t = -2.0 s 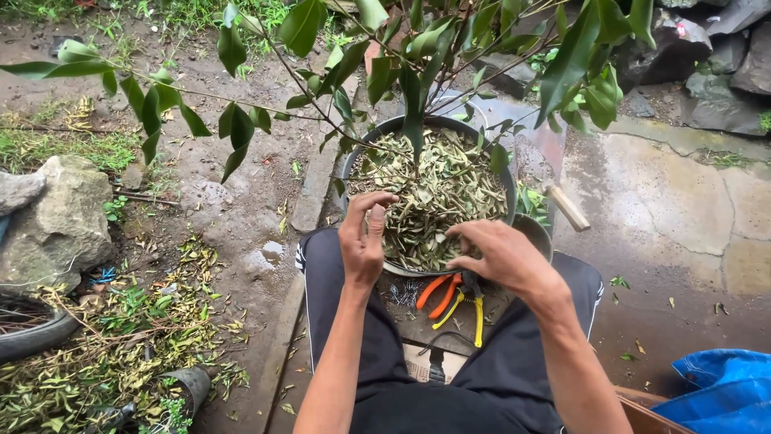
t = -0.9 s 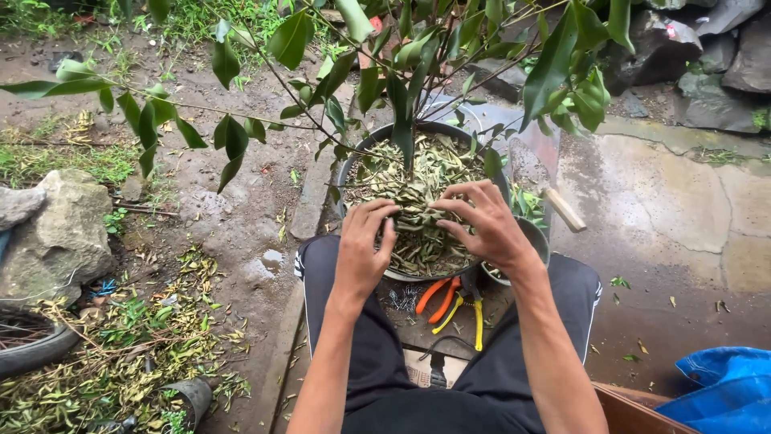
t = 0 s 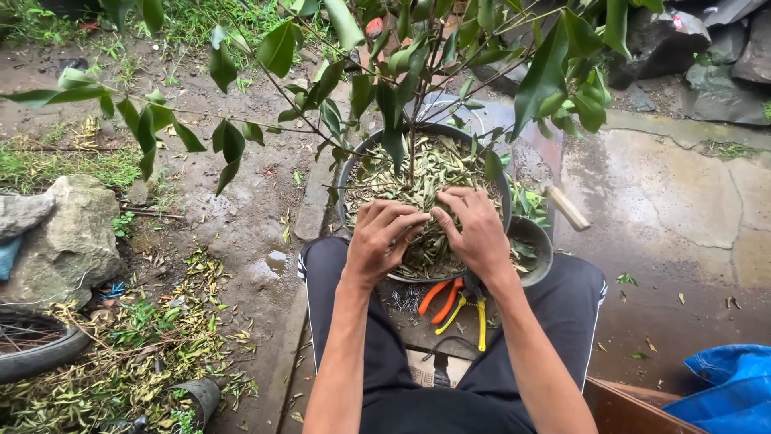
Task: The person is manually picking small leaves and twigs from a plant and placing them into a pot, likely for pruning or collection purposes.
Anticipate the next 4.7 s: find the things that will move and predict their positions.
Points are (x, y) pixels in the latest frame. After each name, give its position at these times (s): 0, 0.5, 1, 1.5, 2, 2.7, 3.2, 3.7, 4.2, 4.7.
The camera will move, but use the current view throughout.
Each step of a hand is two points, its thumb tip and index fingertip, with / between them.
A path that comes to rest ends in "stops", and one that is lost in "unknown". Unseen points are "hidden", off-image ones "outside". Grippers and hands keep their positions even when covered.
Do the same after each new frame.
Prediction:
bunch of dried leaves: (424, 217) (422, 214) (416, 214) (424, 215) (421, 213) (408, 215) (414, 213) (415, 212) (415, 212) (407, 218)
left hand: (422, 226)/(427, 217) (415, 217)/(413, 200) (408, 211)/(406, 191) (420, 224)/(416, 197) (408, 210)/(410, 197) (411, 215)/(412, 205) (417, 214)/(415, 195) (402, 218)/(407, 184) (400, 212)/(401, 182) (403, 235)/(383, 202)
right hand: (433, 211)/(438, 196) (432, 228)/(428, 199) (420, 248)/(423, 223) (440, 215)/(443, 207) (438, 212)/(442, 208) (532, 228)/(538, 222) (459, 241)/(472, 199) (433, 229)/(430, 201) (428, 228)/(421, 194) (408, 231)/(412, 204)

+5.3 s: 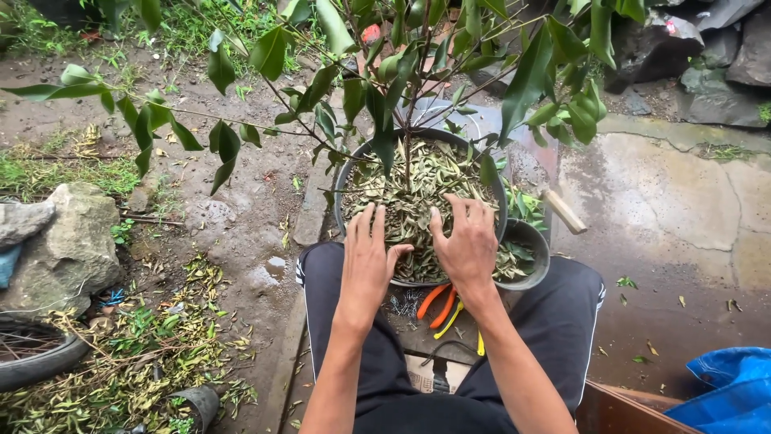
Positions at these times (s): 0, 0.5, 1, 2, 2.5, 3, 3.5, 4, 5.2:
bunch of dried leaves: (412, 224) (407, 211) (424, 218) (423, 219) (418, 218) (424, 218) (429, 220) (427, 220) (417, 225)
left hand: (412, 247)/(384, 206) (407, 215)/(388, 189) (418, 219)/(416, 203) (414, 219)/(415, 208) (413, 219)/(414, 210) (422, 225)/(419, 208) (422, 227)/(424, 212) (422, 226)/(423, 211) (432, 239)/(426, 220)
right hand: (437, 210)/(445, 198) (415, 226)/(416, 192) (434, 218)/(428, 193) (437, 211)/(435, 200) (424, 222)/(420, 208) (436, 213)/(430, 203) (440, 214)/(435, 210) (439, 214)/(433, 211) (529, 228)/(526, 220)

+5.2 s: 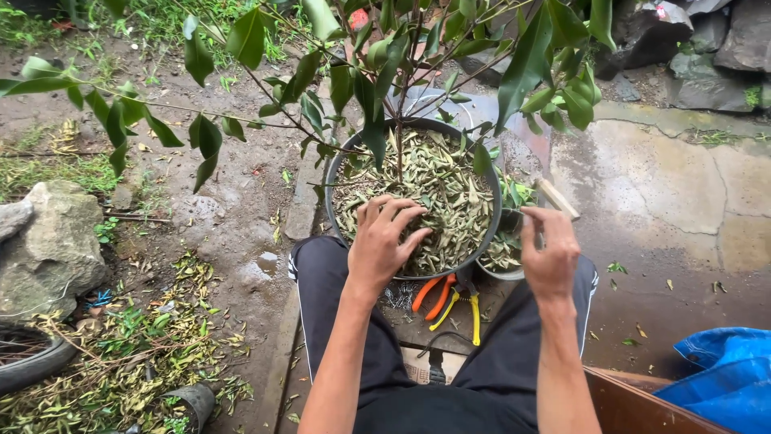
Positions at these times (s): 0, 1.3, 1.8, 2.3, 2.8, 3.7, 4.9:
left hand: (429, 231)/(422, 212) (413, 213)/(410, 193) (416, 215)/(413, 190) (408, 213)/(407, 192) (405, 208)/(403, 190) (404, 207)/(403, 192) (386, 205)/(398, 190)
right hand: (527, 218)/(523, 210) (441, 201)/(441, 198) (497, 218)/(497, 212) (506, 229)/(503, 216) (424, 215)/(420, 208) (413, 241)/(411, 237) (405, 246)/(408, 193)

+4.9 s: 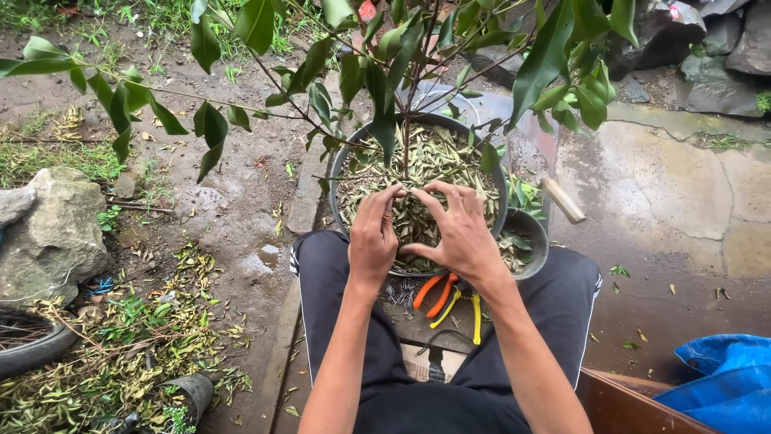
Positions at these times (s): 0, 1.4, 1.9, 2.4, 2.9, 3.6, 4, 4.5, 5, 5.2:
left hand: (390, 202)/(403, 188) (414, 211)/(411, 183) (410, 210)/(405, 184) (418, 262)/(382, 197) (417, 234)/(403, 186) (411, 233)/(408, 199) (416, 205)/(418, 190) (416, 205)/(417, 195) (416, 205)/(415, 196) (426, 211)/(416, 193)
right hand: (408, 244)/(413, 191) (435, 240)/(418, 191) (438, 210)/(440, 178) (435, 210)/(432, 188) (437, 231)/(426, 191) (428, 224)/(425, 192) (438, 211)/(435, 206) (439, 214)/(444, 213) (445, 207)/(444, 203) (459, 206)/(459, 197)

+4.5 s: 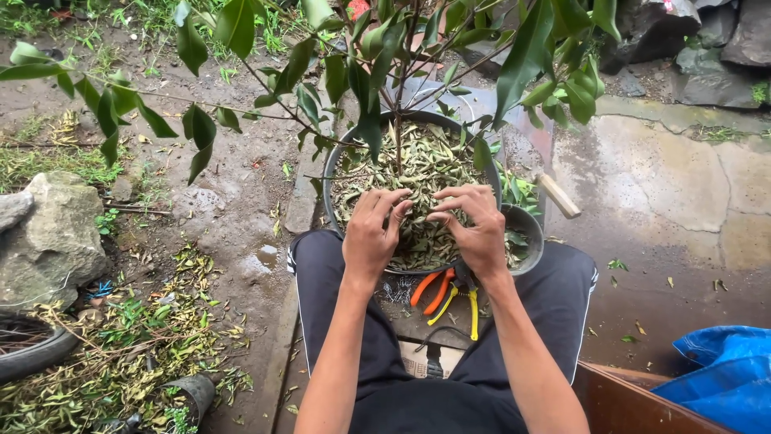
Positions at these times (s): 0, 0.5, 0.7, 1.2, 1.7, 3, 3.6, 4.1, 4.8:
bunch of dried leaves: (418, 209) (417, 209) (410, 207) (407, 210) (412, 207) (398, 209) (395, 206) (399, 198) (403, 201)
left hand: (410, 204)/(410, 193) (410, 204)/(409, 194) (420, 209)/(409, 192) (414, 213)/(414, 200) (409, 204)/(404, 190) (379, 196)/(389, 186) (380, 196)/(393, 190) (382, 195)/(390, 184) (397, 200)/(405, 202)
right hand: (432, 212)/(438, 211) (438, 204)/(437, 201) (452, 203)/(452, 195) (519, 235)/(522, 217) (429, 222)/(430, 204) (405, 247)/(401, 194) (429, 221)/(436, 192) (404, 204)/(412, 176) (408, 208)/(419, 186)

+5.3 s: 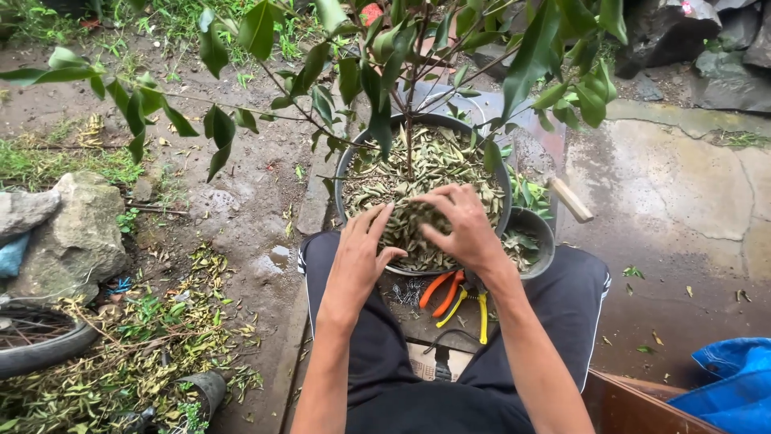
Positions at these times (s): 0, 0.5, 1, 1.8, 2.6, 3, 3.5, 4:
bunch of dried leaves: (410, 217) (426, 216) (422, 200) (426, 203) (413, 208) stops
left hand: (406, 251)/(392, 203) (415, 230)/(414, 202) (410, 229)/(406, 194) (414, 204)/(416, 196) (414, 205)/(416, 199) (415, 205)/(416, 200) (415, 206)/(416, 196) (392, 203)/(387, 178)
right hand: (424, 227)/(415, 200) (445, 262)/(442, 191) (438, 197)/(438, 176) (443, 204)/(439, 192) (477, 200)/(476, 183) (526, 222)/(525, 213) (512, 242)/(517, 228) (424, 244)/(432, 198)

